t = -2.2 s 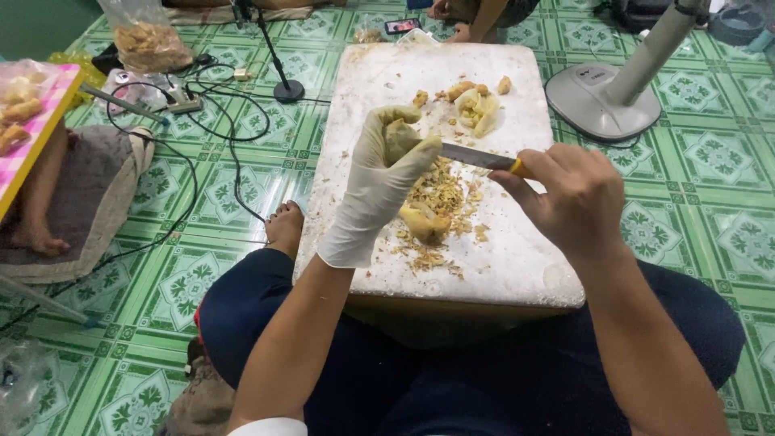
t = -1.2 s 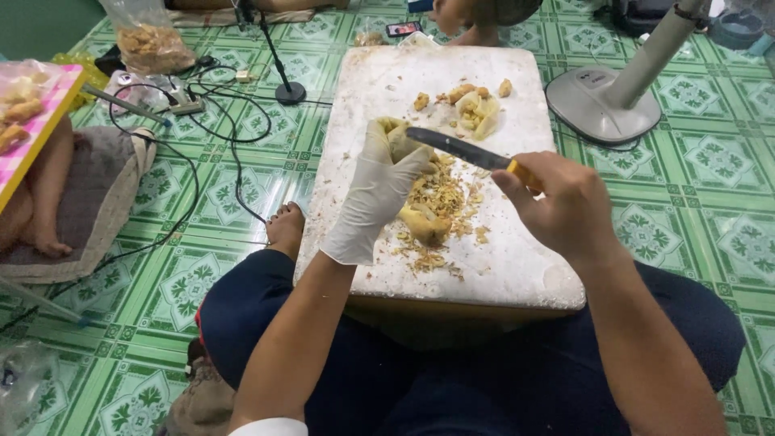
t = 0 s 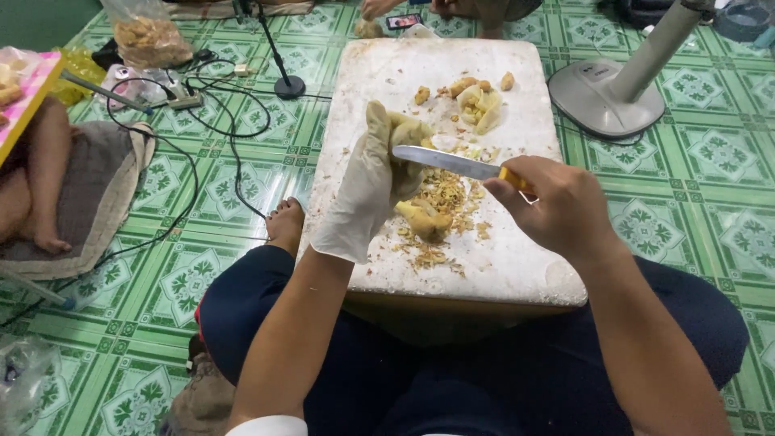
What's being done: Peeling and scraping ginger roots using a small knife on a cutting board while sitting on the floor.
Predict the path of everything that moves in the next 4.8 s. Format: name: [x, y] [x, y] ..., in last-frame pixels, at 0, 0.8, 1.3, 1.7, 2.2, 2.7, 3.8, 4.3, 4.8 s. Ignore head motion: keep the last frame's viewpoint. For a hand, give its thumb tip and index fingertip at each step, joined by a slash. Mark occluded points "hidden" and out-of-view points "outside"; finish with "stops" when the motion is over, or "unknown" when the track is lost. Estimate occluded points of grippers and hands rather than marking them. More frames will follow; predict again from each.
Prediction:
small knife with yellow handle: [480, 171] [481, 171] [478, 173] [479, 180] [479, 180] [480, 179] [483, 167] [489, 148] [498, 154]
partly peeled ginger piece: [407, 144] [409, 147] [411, 154] [407, 161] [403, 164] [403, 163] [410, 171] [404, 153] [402, 150]
left hand: [367, 99]/[414, 146] [391, 117]/[427, 132] [388, 117]/[420, 163] [383, 131]/[427, 149] [388, 137]/[421, 154] [385, 142]/[412, 160] [387, 133]/[442, 144] [387, 111]/[412, 111] [376, 107]/[413, 129]
right hand: [485, 178]/[505, 175] [483, 181]/[507, 183] [482, 185]/[507, 183] [479, 191]/[503, 189] [482, 190]/[505, 190] [482, 190]/[505, 189] [486, 179]/[509, 182] [510, 152]/[533, 193] [502, 159]/[525, 172]

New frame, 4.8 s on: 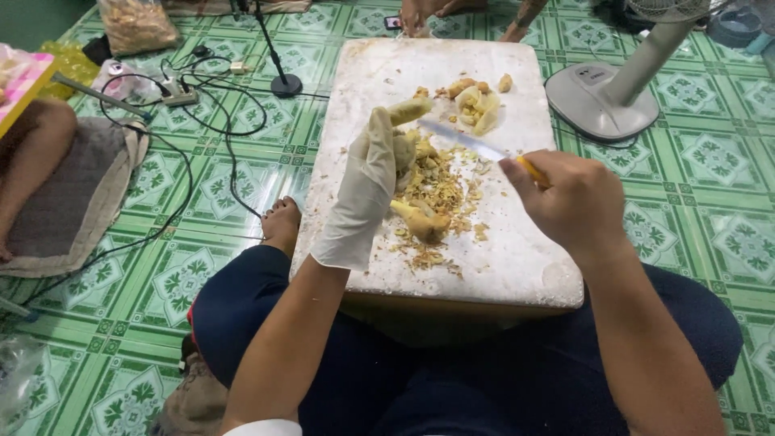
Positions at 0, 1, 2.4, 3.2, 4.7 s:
small knife with yellow handle: [499, 155] [483, 173] [487, 185] [480, 190] [481, 188]
partly peeled ginger piece: [403, 150] [418, 143] [424, 196] [431, 166] [428, 177]
left hand: [378, 107]/[414, 129] [385, 113]/[428, 111] [398, 141]/[458, 162] [440, 207]/[442, 126] [445, 193]/[446, 166]
right hand: [503, 160]/[525, 174] [485, 183]/[509, 181] [487, 193]/[509, 184] [483, 198]/[503, 189] [483, 196]/[505, 193]

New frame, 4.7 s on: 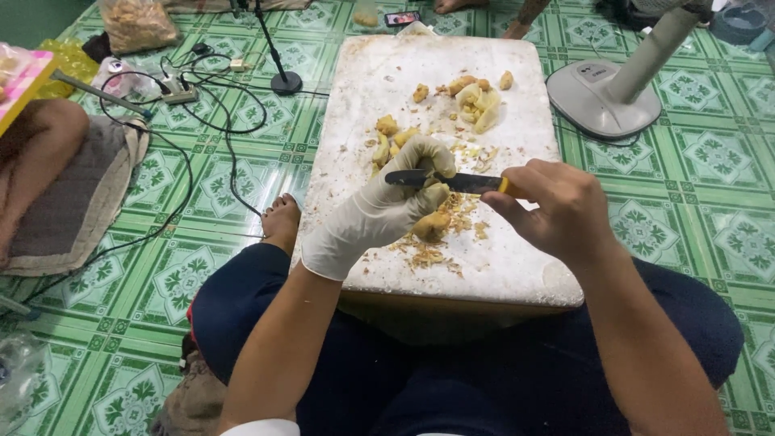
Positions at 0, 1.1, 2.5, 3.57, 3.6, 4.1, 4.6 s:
small knife with yellow handle: [481, 184] [496, 166] [508, 143] [498, 167] [498, 167] [502, 159] [501, 157]
partly peeled ginger piece: [427, 173] [395, 137] [397, 138] [388, 134] stops
left hand: [444, 189]/[445, 162] [430, 153]/[416, 99] [430, 151]/[414, 116] [396, 153]/[397, 119] [395, 153]/[396, 119] [397, 153]/[400, 121] [396, 150]/[403, 118]
right hand: [483, 192]/[505, 189] [497, 164]/[522, 159] [506, 150]/[529, 135] [498, 174]/[514, 166] [500, 174]/[516, 166] [502, 170]/[518, 163] [502, 170]/[519, 159]

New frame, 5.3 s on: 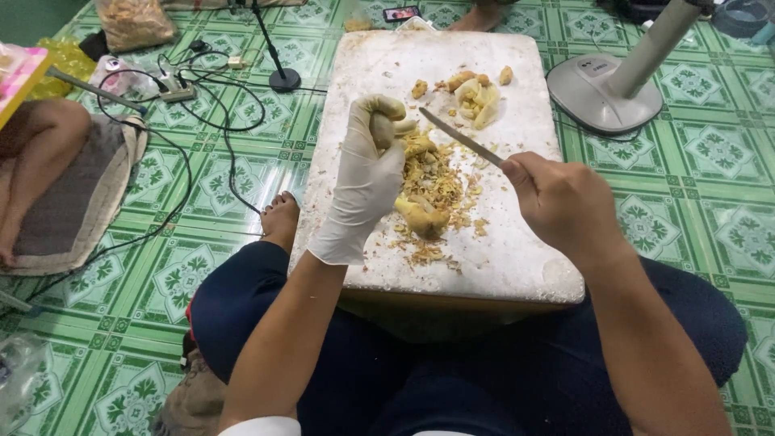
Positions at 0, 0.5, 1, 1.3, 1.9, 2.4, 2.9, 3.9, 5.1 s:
small knife with yellow handle: [492, 157] [487, 157] [476, 169] [477, 166] [479, 175] [476, 175] [475, 176] [476, 169] [501, 142]
partly peeled ginger piece: [383, 131] [393, 132] [424, 142] [429, 149] [430, 156] [426, 154] [425, 159] [414, 169] [384, 139]
left hand: [395, 144]/[395, 110] [424, 142]/[403, 96] [456, 180]/[440, 140] [443, 174]/[439, 147] [450, 188]/[447, 116] [446, 184]/[450, 130] [446, 185]/[450, 151] [446, 175]/[449, 153] [412, 130]/[405, 117]
right hand: [504, 157]/[512, 171] [499, 171]/[507, 159] [481, 184]/[493, 158] [486, 180]/[496, 158] [484, 188]/[491, 172] [484, 186]/[490, 171] [481, 187]/[488, 173] [484, 182]/[496, 162] [510, 152]/[531, 143]

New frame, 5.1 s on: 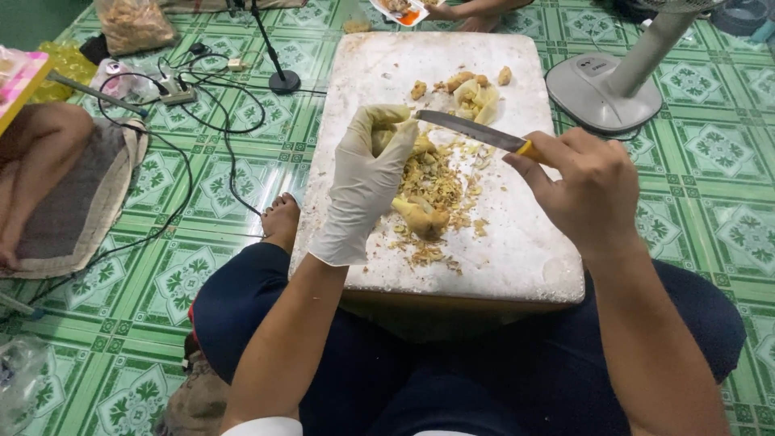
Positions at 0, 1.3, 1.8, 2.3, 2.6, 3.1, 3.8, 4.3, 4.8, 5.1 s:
small knife with yellow handle: [503, 140] [501, 143] [497, 145] [483, 159] [481, 162] [484, 160] [483, 173] [482, 168] [480, 169] [479, 176]
partly peeled ginger piece: [385, 138] [391, 136] [396, 140] [412, 130] [414, 134] [419, 137] [424, 146] [421, 146] [414, 166] [411, 171]
left hand: [413, 129]/[406, 115] [406, 149]/[409, 124] [417, 157]/[407, 107] [432, 134]/[420, 101] [443, 169]/[426, 92] [434, 159]/[430, 102] [443, 174]/[435, 99] [437, 167]/[437, 122] [442, 164]/[450, 146] [453, 161]/[462, 159]
right hand: [511, 150]/[532, 141] [508, 154]/[527, 142] [506, 158]/[522, 149] [492, 173]/[504, 160] [489, 176]/[501, 161] [493, 173]/[500, 157] [492, 185]/[496, 166] [491, 181]/[498, 164] [488, 180]/[492, 164] [486, 187]/[491, 171]

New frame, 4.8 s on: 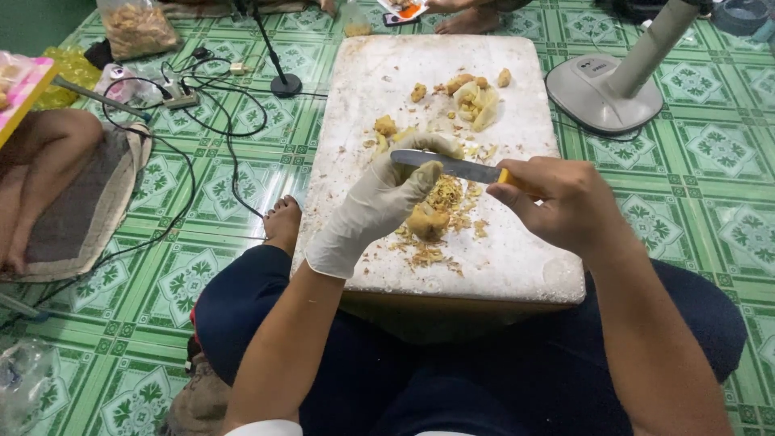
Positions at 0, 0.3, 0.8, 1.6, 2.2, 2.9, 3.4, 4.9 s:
small knife with yellow handle: [481, 173] [479, 181] [508, 172] [523, 180] [526, 160] [520, 160] [525, 157] [527, 168]
partly peeled ginger piece: [415, 171] [412, 176] [397, 153] hidden hidden hidden hidden hidden
left hand: [442, 168]/[451, 151] [454, 165]/[462, 163] [405, 156]/[410, 135] [399, 177]/[405, 152] [399, 180]/[411, 153] [399, 183]/[407, 161] [400, 179]/[409, 157] [405, 180]/[413, 156]
right hand: [488, 185]/[493, 169] [487, 191]/[492, 176] [516, 187]/[529, 179] [550, 201]/[546, 173] [534, 165]/[541, 145] [526, 151]/[544, 152] [538, 143]/[550, 144] [518, 159]/[528, 156]

